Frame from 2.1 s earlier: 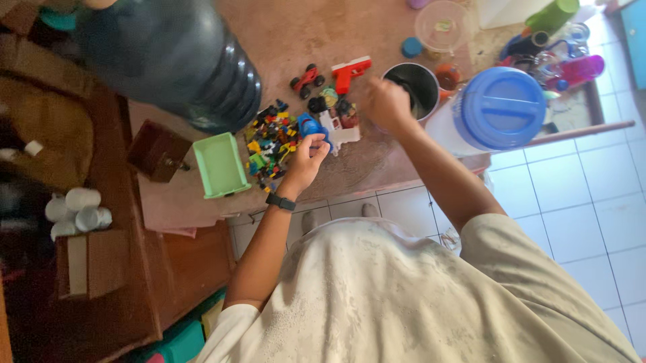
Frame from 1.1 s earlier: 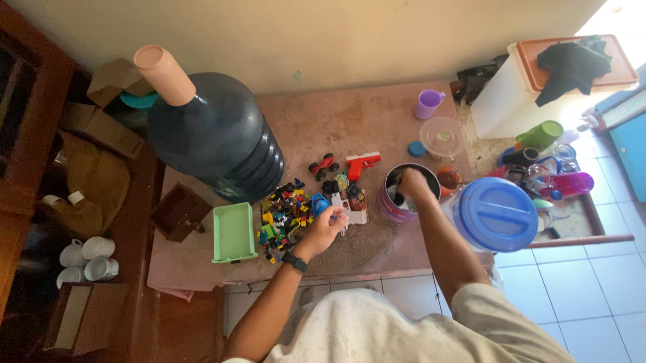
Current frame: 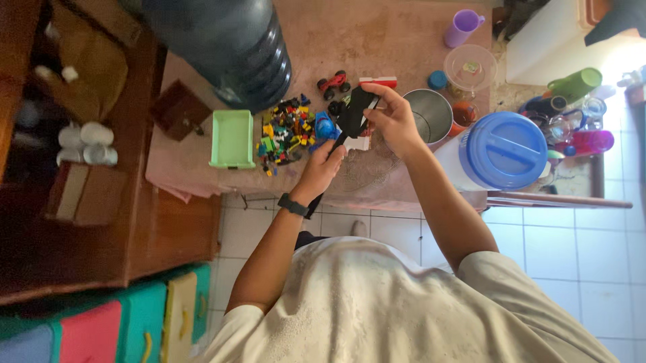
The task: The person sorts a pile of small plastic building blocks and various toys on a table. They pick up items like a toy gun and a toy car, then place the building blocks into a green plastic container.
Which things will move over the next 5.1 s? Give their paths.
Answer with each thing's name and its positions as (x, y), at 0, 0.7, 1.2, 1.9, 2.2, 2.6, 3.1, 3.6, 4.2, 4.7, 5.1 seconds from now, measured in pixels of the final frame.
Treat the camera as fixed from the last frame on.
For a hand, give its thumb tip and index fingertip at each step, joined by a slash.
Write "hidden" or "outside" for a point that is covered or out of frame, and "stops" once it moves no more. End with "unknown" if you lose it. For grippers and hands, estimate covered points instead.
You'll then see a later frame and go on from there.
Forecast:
black headband with metal plate: (354, 112) (311, 176) (296, 222) (312, 182) (306, 202) (313, 205) (312, 183) (283, 192) (302, 168) (293, 193) (288, 208)
left hand: (343, 149)/(344, 158) (297, 205)/(292, 182) (257, 199)/(259, 190) (293, 221)/(291, 217) (286, 201)/(286, 194) (288, 188)/(297, 188) (305, 230)/(302, 219) (280, 188)/(283, 188) (289, 200)/(293, 201) (282, 186)/(278, 178) (289, 164)/(286, 160)
right hand: (366, 115)/(363, 89) (327, 171)/(320, 151) (305, 214)/(298, 194) (327, 171)/(329, 154) (314, 187)/(308, 166) (317, 190)/(306, 173) (319, 168)/(319, 148) (297, 177)/(292, 162) (316, 163)/(312, 162) (313, 183)/(323, 187) (305, 202)/(309, 201)

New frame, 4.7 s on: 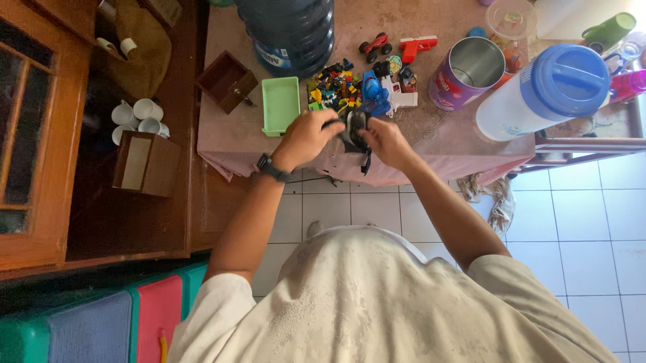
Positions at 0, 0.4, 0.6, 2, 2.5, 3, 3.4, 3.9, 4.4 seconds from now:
black headband with metal plate: (354, 132) (349, 148) (350, 141) (343, 142) (349, 122) (352, 114) (357, 113) (363, 105) (369, 103)
left hand: (343, 126)/(337, 122) (346, 109)/(340, 109) (342, 110)/(336, 115) (350, 110)/(339, 111) (342, 136)/(345, 133) (345, 139)/(342, 143) (334, 136)/(337, 137) (347, 137)/(350, 143) (351, 137)/(352, 147)
right hand: (363, 133)/(372, 136) (357, 150)/(360, 150) (358, 143)/(353, 142) (354, 145)/(362, 146) (355, 122)/(353, 126) (359, 118)/(358, 113) (364, 115)/(360, 111) (370, 105)/(367, 103) (375, 104)/(375, 96)

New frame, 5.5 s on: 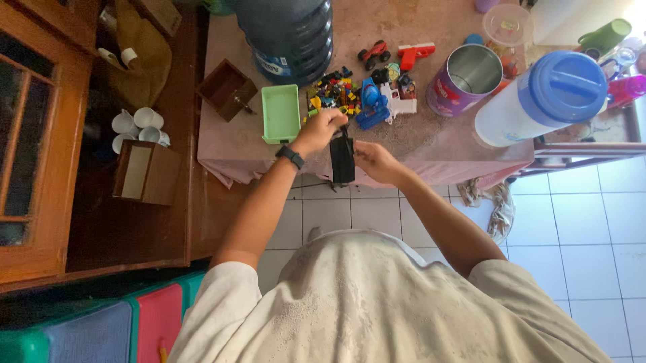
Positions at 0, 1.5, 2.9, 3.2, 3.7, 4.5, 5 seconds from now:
black headband with metal plate: (342, 159) (352, 168) (375, 131) (394, 68) (392, 64) (375, 62) (375, 62)
left hand: (347, 117)/(340, 125) (353, 148)/(344, 143) (361, 128)/(359, 129) (350, 120)/(349, 122) (352, 104)/(353, 110) (414, 135)/(410, 138) (387, 153)/(385, 155)
right hand: (353, 161)/(346, 155) (360, 167)/(360, 166) (375, 132)/(379, 126) (400, 66)/(404, 67) (399, 59)/(413, 67) (436, 122)/(434, 119) (437, 109)/(436, 107)

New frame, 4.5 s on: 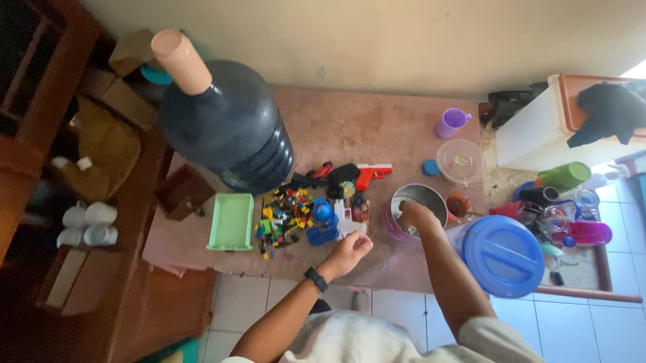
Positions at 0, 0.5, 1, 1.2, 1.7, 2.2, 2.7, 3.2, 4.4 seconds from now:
left hand: (371, 243)/(369, 243) (344, 258)/(343, 258) (277, 245)/(273, 240) (261, 242)/(255, 238) (260, 248)/(256, 244) (258, 252)/(254, 248) (260, 257)/(257, 252) (260, 261)/(255, 257) (237, 238)/(234, 236)
right hand: (403, 216)/(402, 210) (403, 203)/(404, 198) (334, 208)/(337, 198) (294, 238)/(280, 213) (283, 247)/(271, 235) (283, 243)/(272, 231) (286, 232)/(278, 206) (296, 217)/(288, 207) (279, 207)/(284, 194)

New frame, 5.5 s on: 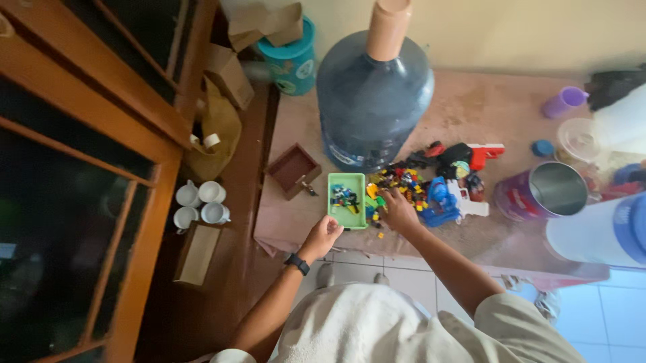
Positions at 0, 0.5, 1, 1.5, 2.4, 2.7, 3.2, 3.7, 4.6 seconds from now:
handful of yellow and green blocks: (373, 198) (373, 198) (373, 198) (370, 184) (373, 180) (357, 182) (351, 185) stops
left hand: (342, 227)/(336, 225) (358, 229)/(352, 224) (349, 233)/(342, 229) (347, 233)/(340, 228) (345, 230)/(338, 227) (345, 230)/(338, 227) (348, 228)/(342, 224) (355, 229)/(349, 224) (362, 228)/(356, 223)
right hand: (380, 210)/(380, 192) (389, 227)/(395, 216) (380, 212)/(382, 195) (369, 215)/(360, 188) (371, 194)/(368, 180) (356, 194)/(350, 182) (351, 200)/(348, 186) (393, 196)/(397, 178) (402, 198)/(404, 170)

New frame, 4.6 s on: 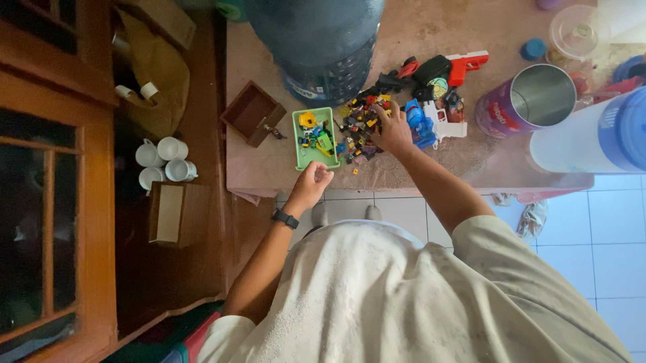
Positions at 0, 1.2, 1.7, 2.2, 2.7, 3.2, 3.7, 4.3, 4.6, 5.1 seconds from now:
blue plastic toy: (419, 124) (419, 124) (419, 124) (419, 124) (401, 131) (410, 117) stops
handful of dark mixed blocks: (376, 113) (352, 116) (315, 138) (315, 127) (315, 127) (315, 127) (315, 127) (315, 127) hidden hidden
handful of multicolored blocks: hidden hidden hidden hidden (351, 137) (351, 137) (355, 122) (344, 115) (316, 120) (311, 122)
left hand: (332, 175)/(326, 170) (325, 172)/(318, 168) (314, 177)/(310, 177) (320, 178)/(316, 176) (369, 183)/(358, 156) (376, 156)/(358, 127) (370, 138)/(363, 123) (355, 118)/(352, 117) (329, 123)/(327, 123) (323, 140)/(322, 131)
right hand: (374, 137)/(374, 105) (354, 123)/(349, 109) (324, 139)/(315, 135) (335, 141)/(327, 126) (398, 136)/(398, 119) (405, 144)/(402, 125) (404, 146)/(400, 130) (400, 148)/(394, 135) (395, 144)/(389, 133) (376, 139)/(374, 122)

